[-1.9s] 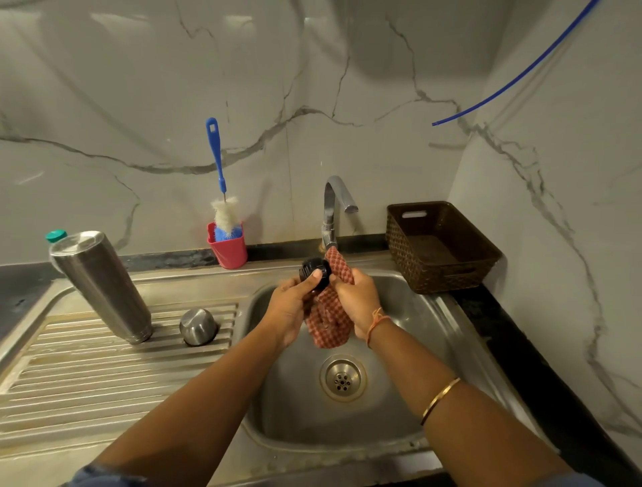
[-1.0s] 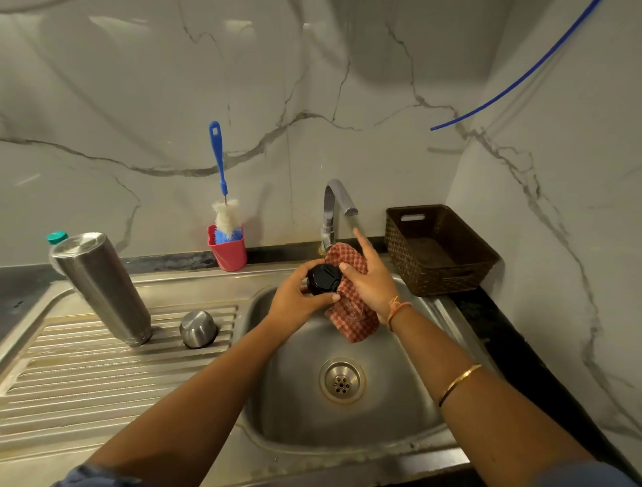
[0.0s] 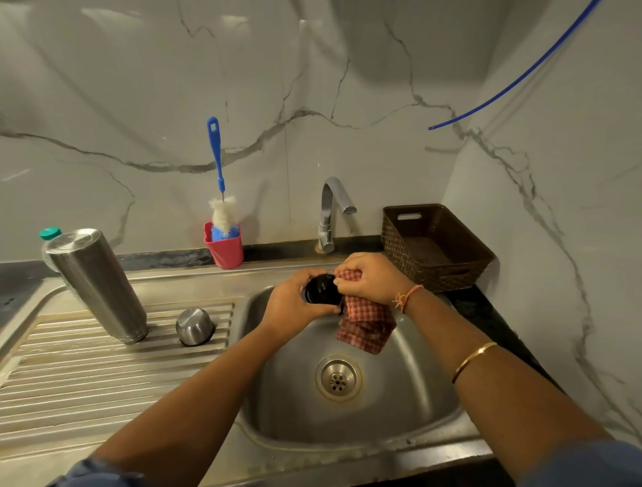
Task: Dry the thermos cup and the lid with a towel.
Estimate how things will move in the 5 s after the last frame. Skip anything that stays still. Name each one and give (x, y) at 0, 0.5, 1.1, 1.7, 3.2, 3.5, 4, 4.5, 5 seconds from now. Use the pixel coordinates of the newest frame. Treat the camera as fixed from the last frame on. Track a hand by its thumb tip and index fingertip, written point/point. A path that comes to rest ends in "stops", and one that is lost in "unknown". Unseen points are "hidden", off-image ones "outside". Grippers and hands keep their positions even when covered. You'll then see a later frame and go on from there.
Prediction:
black thermos stopper lid: (322, 289) (305, 279) (308, 272) (313, 266) (308, 270) (313, 270) (308, 279) (309, 297) (312, 297)
red checkered towel: (364, 319) (352, 301) (327, 318) (328, 316) (327, 304) (333, 304) (349, 304) (351, 331) (350, 335)
left hand: (339, 308)/(329, 274) (328, 294)/(300, 265) (317, 277)/(304, 261) (323, 273)/(310, 249) (316, 266)/(324, 275) (327, 272)/(320, 275) (322, 290)/(304, 264) (320, 310)/(307, 277) (322, 311)/(307, 292)
right hand: (332, 282)/(330, 275) (348, 279)/(346, 257) (322, 277)/(319, 265) (328, 276)/(330, 268) (325, 270)/(332, 261) (339, 258)/(342, 255) (346, 273)/(345, 270) (356, 297)/(333, 278) (322, 318)/(317, 278)

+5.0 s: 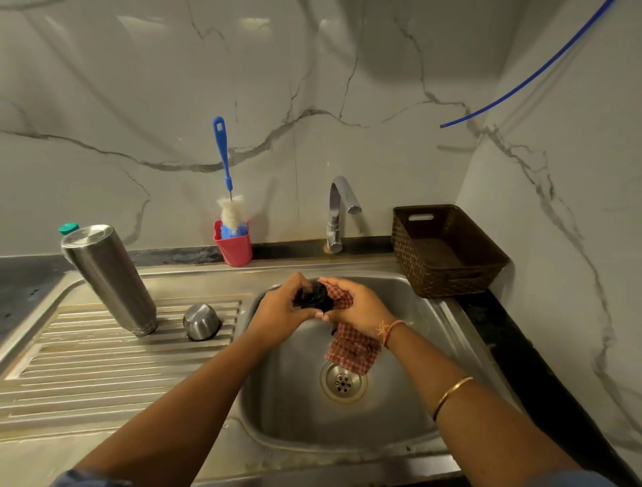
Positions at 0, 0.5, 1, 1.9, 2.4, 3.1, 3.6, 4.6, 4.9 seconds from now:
black thermos stopper lid: (314, 297) (313, 305) (285, 327) (143, 357) stops
red checkered towel: (351, 336) (356, 332) (339, 339) (286, 345) (289, 344) (302, 349) (321, 320) (328, 276) (323, 275)
small steel thermos cup: (202, 321) (202, 321) (202, 321) (202, 321) (202, 321) (203, 318) (252, 307) (304, 280) (295, 288)
left hand: (323, 311)/(309, 292) (320, 321)/(307, 280) (295, 341)/(281, 307) (144, 375)/(141, 339) (152, 367)/(133, 323) (217, 334)/(224, 306) (257, 304)/(239, 297) (302, 267)/(307, 281) (297, 267)/(302, 289)
right hand: (323, 319)/(320, 278) (340, 296)/(334, 269) (332, 310)/(334, 295) (292, 321)/(299, 312) (294, 319)/(302, 310) (308, 328)/(313, 320) (321, 302)/(322, 303) (293, 287)/(294, 282) (297, 308)/(291, 290)

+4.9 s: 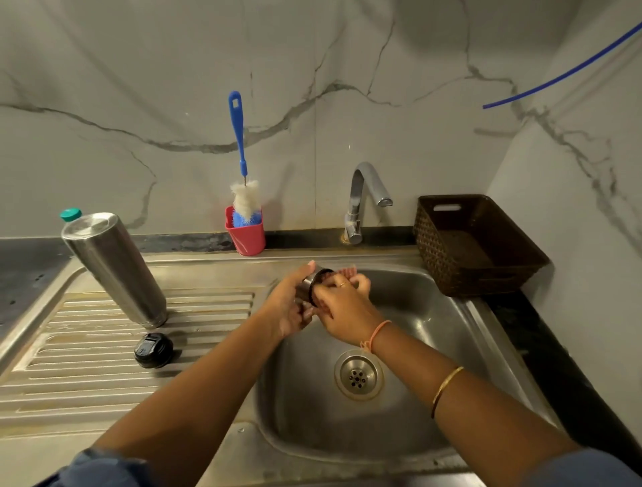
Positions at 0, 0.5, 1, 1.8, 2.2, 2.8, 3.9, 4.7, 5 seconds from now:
red checkered towel: (346, 273) (342, 329) (340, 321) (314, 251) (319, 293) (327, 312) (315, 323) (341, 308) (352, 296)
small steel thermos cup: (314, 284) (317, 286) (320, 282) (305, 269) (306, 254) (289, 289) (213, 316) (208, 320) (208, 320)
left hand: (319, 264)/(321, 286) (321, 272)/(325, 284) (333, 283)/(324, 284) (308, 266)/(316, 276) (315, 270)/(309, 276) (301, 293)/(279, 280) (211, 336)/(199, 300) (324, 267)/(349, 284) (344, 280)/(347, 281)
right hand: (318, 308)/(311, 288) (313, 307)/(308, 295) (321, 306)/(314, 287) (314, 258)/(311, 243) (323, 257)/(316, 258) (325, 268)/(325, 284) (321, 284)/(322, 293) (331, 271)/(327, 280) (386, 271)/(382, 261)

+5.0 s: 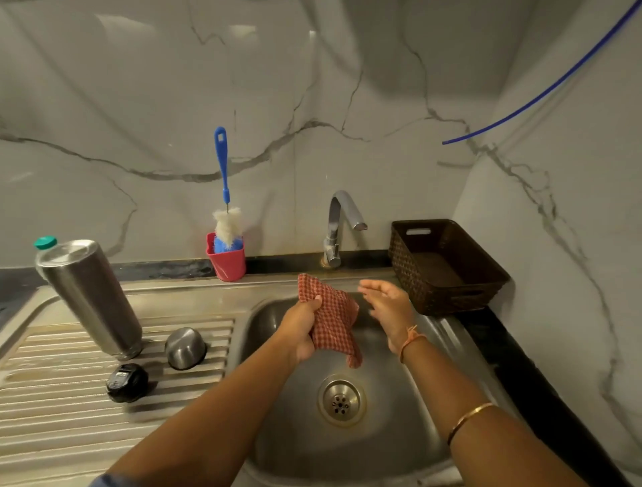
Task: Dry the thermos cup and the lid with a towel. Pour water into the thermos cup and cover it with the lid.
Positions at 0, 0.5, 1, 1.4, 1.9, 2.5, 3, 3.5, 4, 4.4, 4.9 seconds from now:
red checkered towel: (332, 317) (379, 295) (455, 257) (448, 272) (444, 272) stops
tall steel thermos flask: (91, 299) (91, 299) (91, 299) (91, 299) (91, 299) (91, 299) (91, 299) (101, 295) (58, 308) outside outside
left hand: (324, 301)/(327, 302) (366, 281)/(373, 284) (445, 252)/(434, 237) (442, 263)/(442, 265) (427, 269)/(437, 258) (277, 359)/(274, 331) (64, 402)/(67, 382) (105, 329)/(84, 289) (73, 324)/(50, 296) outside outside/(19, 420)
right hand: (364, 291)/(359, 282) (382, 284)/(380, 277) (453, 248)/(454, 243) (448, 258)/(446, 257) (445, 250)/(435, 250) (304, 323)/(297, 317) (188, 379)/(182, 376) (179, 381)/(173, 378) (181, 379)/(175, 377) (113, 388)/(108, 384) (6, 452)/(45, 409)

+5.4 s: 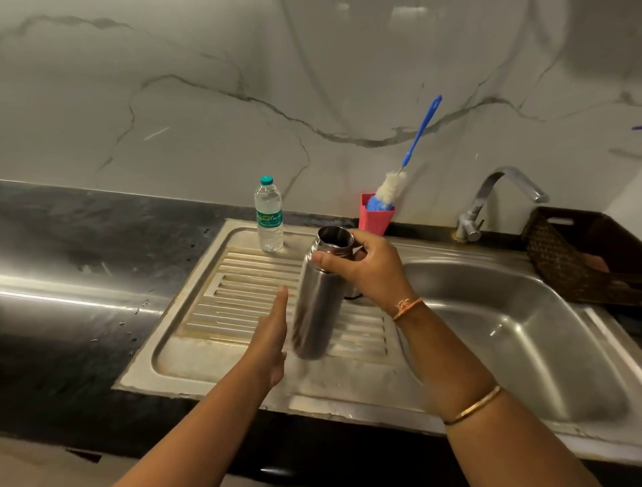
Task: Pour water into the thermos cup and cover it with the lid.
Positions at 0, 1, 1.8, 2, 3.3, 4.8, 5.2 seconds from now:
tall steel thermos flask: (322, 294) (362, 296) (357, 291) (359, 292) (349, 289) (357, 288) (357, 288)
clear plastic water bottle: (269, 216) (269, 216) (269, 216) (269, 216) (267, 215) (411, 326) (428, 332)
teal bottle cap: (267, 180) (267, 180) (267, 180) (267, 180) (267, 182) (427, 272) (446, 280)
left hand: (290, 290)/(287, 301) (366, 314)/(353, 275) (369, 311)/(348, 280) (362, 316)/(346, 280) (278, 214)/(266, 203) (444, 340)/(414, 291) (448, 287)/(464, 256)
right hand: (313, 254)/(325, 237) (352, 256)/(371, 236) (345, 265)/(373, 236) (346, 265)/(374, 239) (346, 270)/(365, 255) (391, 345)/(416, 297) (404, 337)/(428, 299)

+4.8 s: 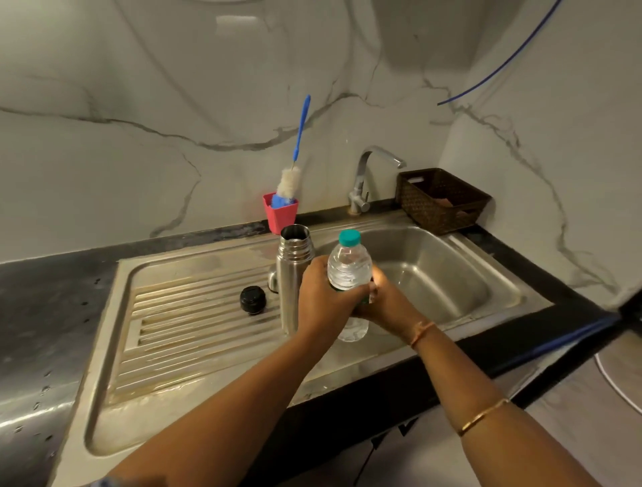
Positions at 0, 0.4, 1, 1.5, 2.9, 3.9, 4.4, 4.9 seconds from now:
clear plastic water bottle: (350, 286) (365, 285) (370, 282) (372, 282) (351, 267) (343, 227) (343, 220) (346, 208)
teal bottle cap: (349, 237) (366, 237) (372, 237) (368, 241) (247, 366) (253, 371) stops
left hand: (376, 286)/(343, 257) (367, 244)/(370, 218) (372, 243)/(369, 219) (367, 246)/(369, 223) (273, 364)/(250, 343) (313, 272)/(284, 243) stops
right hand: (339, 310)/(344, 264) (346, 298)/(353, 263) (349, 295)/(355, 263) (349, 297)/(359, 260) (336, 282)/(348, 246) (343, 246)/(335, 204) (347, 239)/(339, 196) (352, 227)/(340, 183)

